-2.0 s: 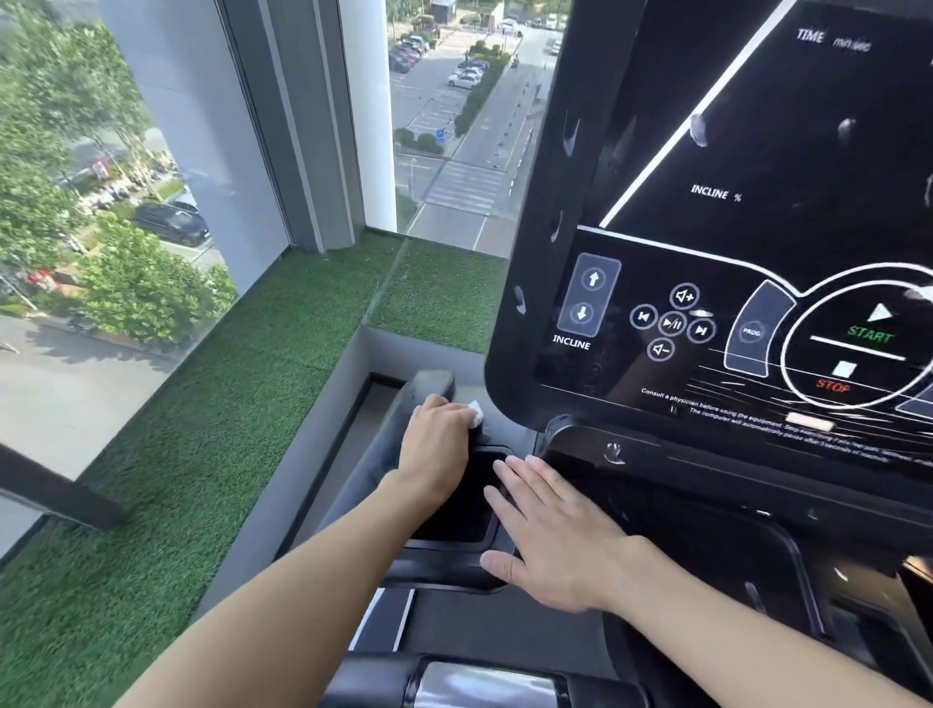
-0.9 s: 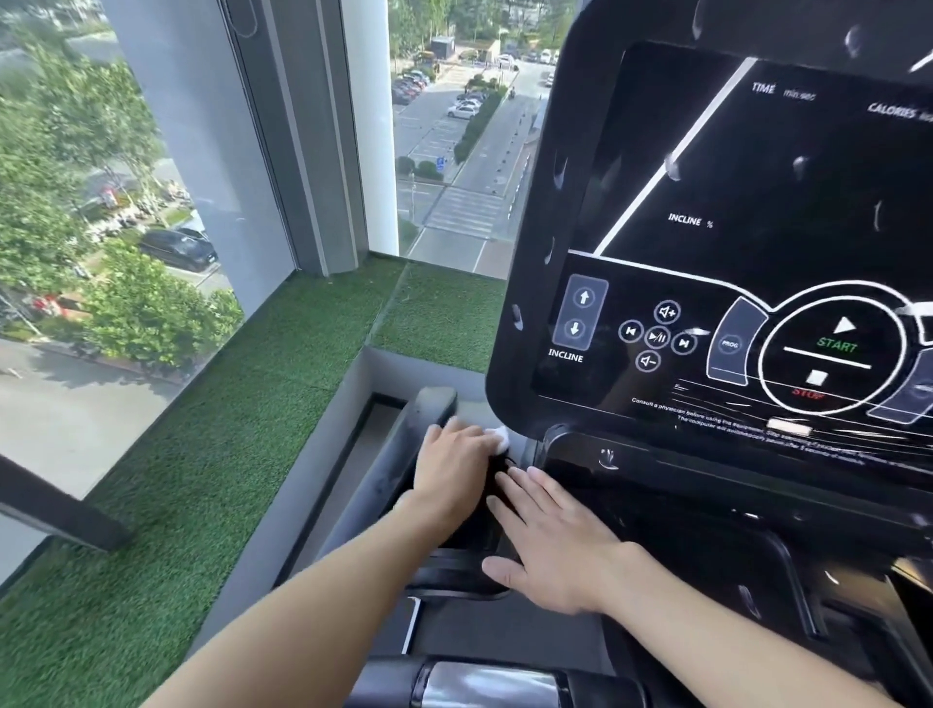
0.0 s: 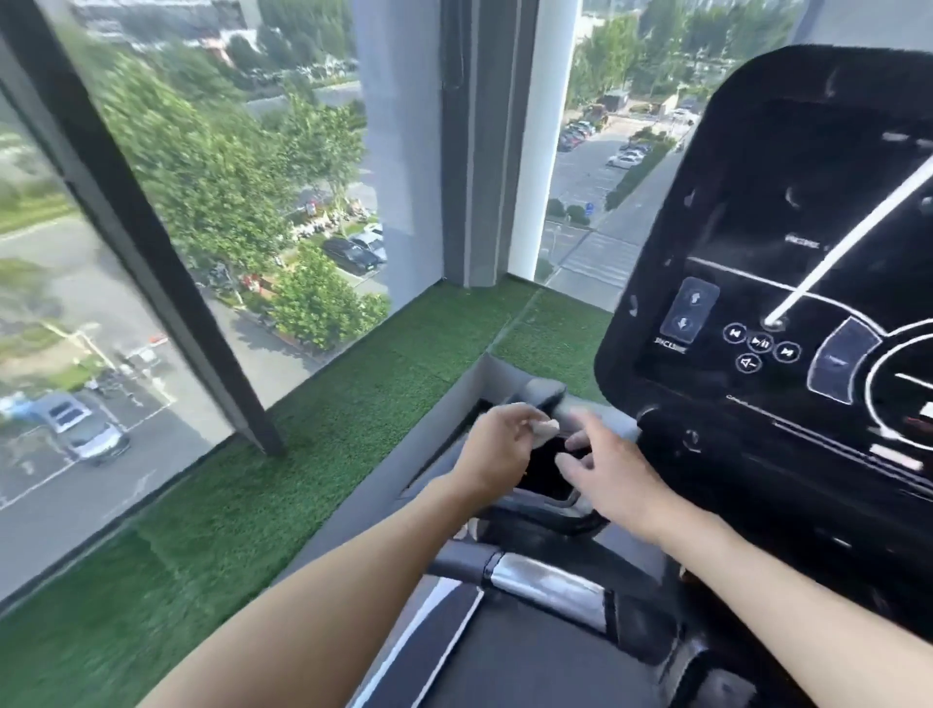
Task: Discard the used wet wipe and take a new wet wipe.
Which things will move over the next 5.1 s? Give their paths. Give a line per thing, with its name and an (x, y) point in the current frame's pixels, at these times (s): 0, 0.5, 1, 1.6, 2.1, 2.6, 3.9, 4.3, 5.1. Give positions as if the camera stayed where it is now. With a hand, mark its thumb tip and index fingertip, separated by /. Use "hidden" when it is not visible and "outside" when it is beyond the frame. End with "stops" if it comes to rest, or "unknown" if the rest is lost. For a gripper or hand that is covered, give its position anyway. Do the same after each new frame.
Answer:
crumpled white wet wipe: (544, 429) outside hidden hidden outside outside stops
left hand: (525, 429)/(545, 428) outside unknown
right hand: (557, 456)/(554, 415) outside unknown

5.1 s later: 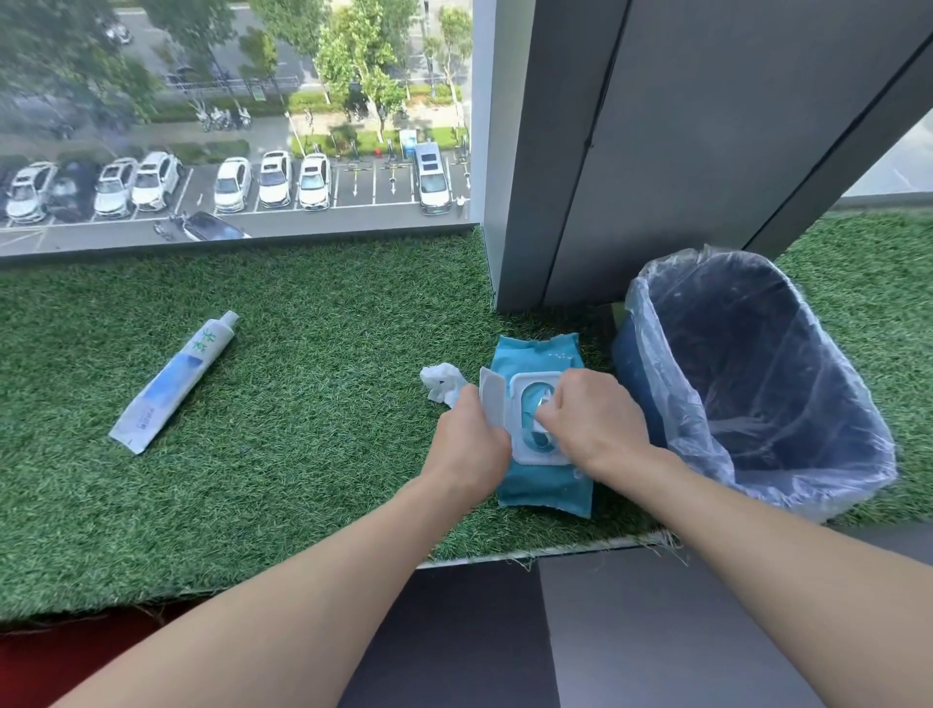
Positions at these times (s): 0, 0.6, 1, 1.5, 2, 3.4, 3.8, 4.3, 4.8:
white wet wipe sheet: (542, 410) (550, 420) (547, 412) (571, 403) (575, 392) (618, 527) (551, 431) (595, 530) (583, 427)
left hand: (492, 431)/(496, 414) (501, 451)/(543, 415) (506, 442)/(528, 434) (512, 441)/(542, 431) (502, 429)/(537, 420) (499, 432)/(532, 395) (499, 433)/(532, 395) (513, 433)/(536, 345) (529, 471)/(545, 411)
right hand: (555, 407)/(570, 420) (573, 416)/(566, 423) (552, 375)/(557, 390) (618, 350)/(596, 355) (636, 321)/(612, 330) (553, 443)/(524, 389) (551, 430)/(552, 402) (556, 446)/(539, 393) (588, 432)/(584, 400)

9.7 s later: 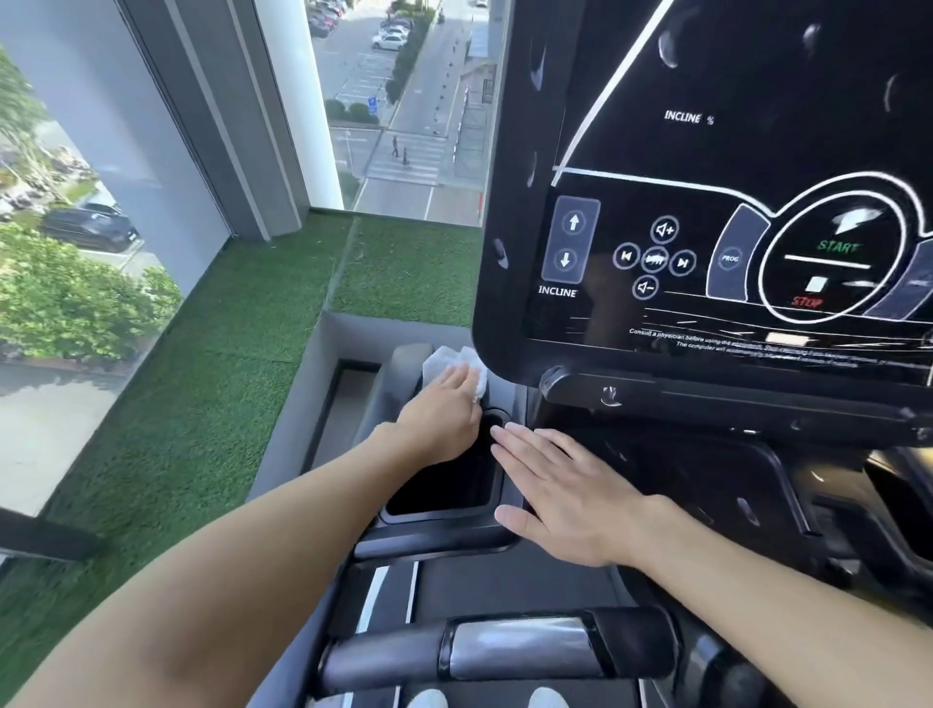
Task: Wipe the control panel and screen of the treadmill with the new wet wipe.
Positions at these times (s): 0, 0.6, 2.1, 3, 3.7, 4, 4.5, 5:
white wet wipe sheet: (455, 366) (457, 366) (493, 397) (393, 495) (452, 367) (503, 388) (476, 507) (404, 471)
left hand: (471, 395)/(472, 363) (476, 393)/(465, 392) (504, 450)/(506, 398) (386, 574)/(382, 587) (465, 393)/(456, 400) (512, 416)/(518, 406) (478, 556)/(486, 499) (431, 506)/(410, 480)
right hand: (497, 504)/(495, 433) (492, 504)/(494, 434) (569, 471)/(558, 478) (539, 489)/(535, 465) (559, 521)/(555, 505) (570, 520)/(555, 493) (557, 485)/(537, 463) (555, 494)/(535, 471)

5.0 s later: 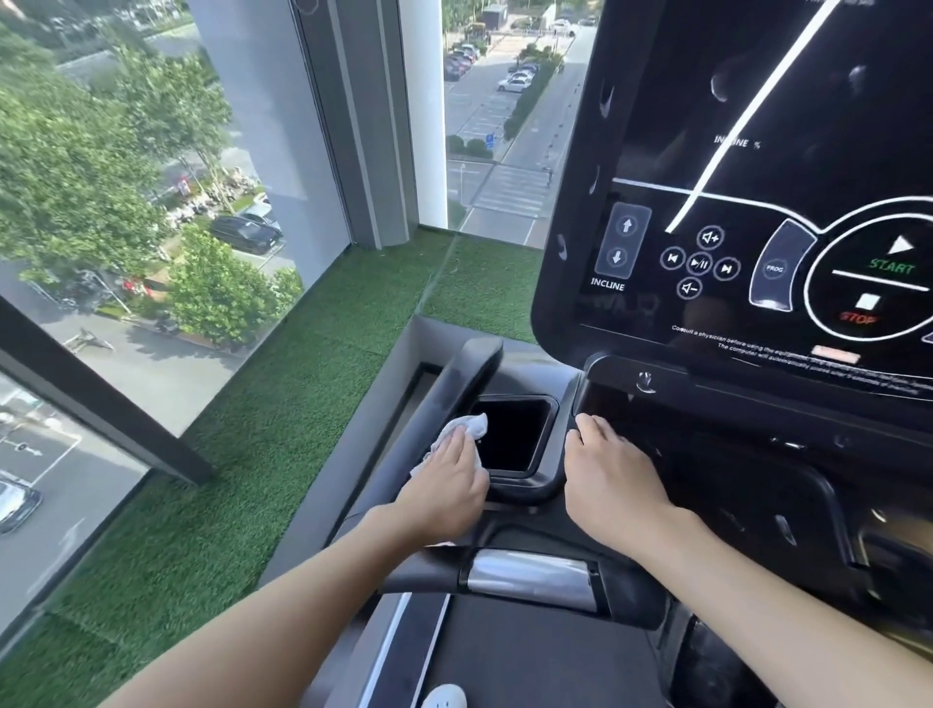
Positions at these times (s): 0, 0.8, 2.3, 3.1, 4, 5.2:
white wet wipe sheet: (459, 432) (563, 430) (601, 447) (590, 442) (608, 438) (609, 423)
left hand: (477, 462)/(464, 444) (539, 437)/(568, 428) (589, 466)/(579, 426) (581, 464)/(575, 432) (584, 464)/(576, 429) (573, 463)/(568, 419)
right hand: (586, 468)/(572, 449) (592, 465)/(567, 447) (649, 489)/(624, 465) (597, 489)/(582, 427) (603, 483)/(596, 434) (581, 474)/(599, 425)

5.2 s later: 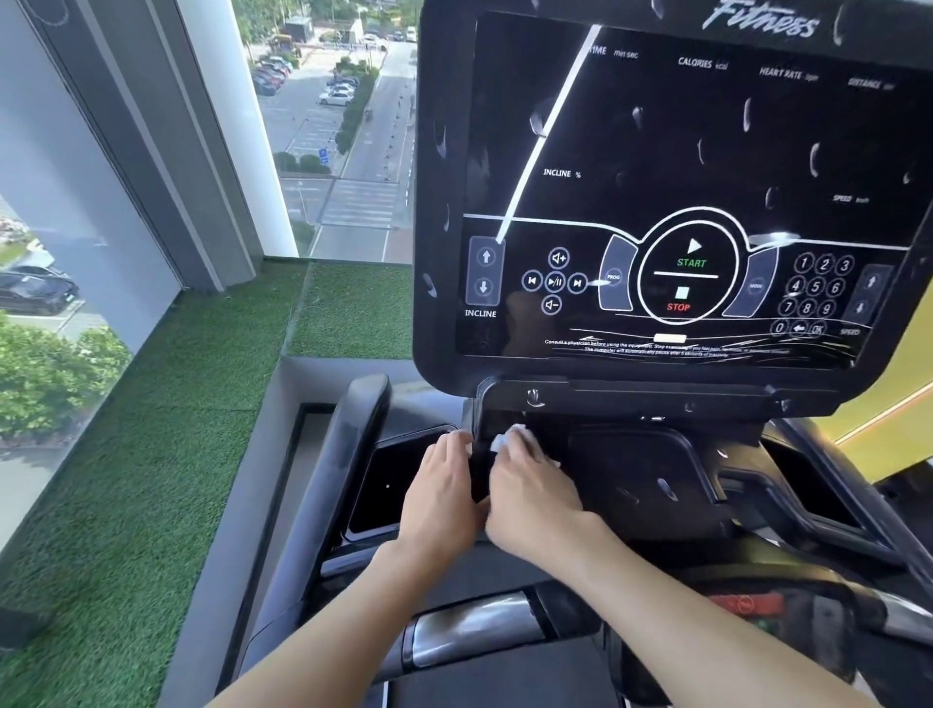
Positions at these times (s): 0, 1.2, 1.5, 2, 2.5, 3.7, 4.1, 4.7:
white wet wipe sheet: (510, 439) (554, 433) (481, 450) (556, 486) (643, 473) (632, 480) (645, 501) (656, 514)
left hand: (486, 488)/(471, 446) (502, 492)/(477, 443) (497, 495)/(474, 443) (496, 481)/(484, 446) (580, 488)/(563, 435) stops
right hand: (497, 498)/(501, 443) (556, 485)/(553, 432) (517, 499)/(480, 458) (579, 480)/(566, 495) (664, 478)/(637, 485) (669, 477)/(603, 460) (666, 487)/(623, 498) (679, 513)/(632, 513)

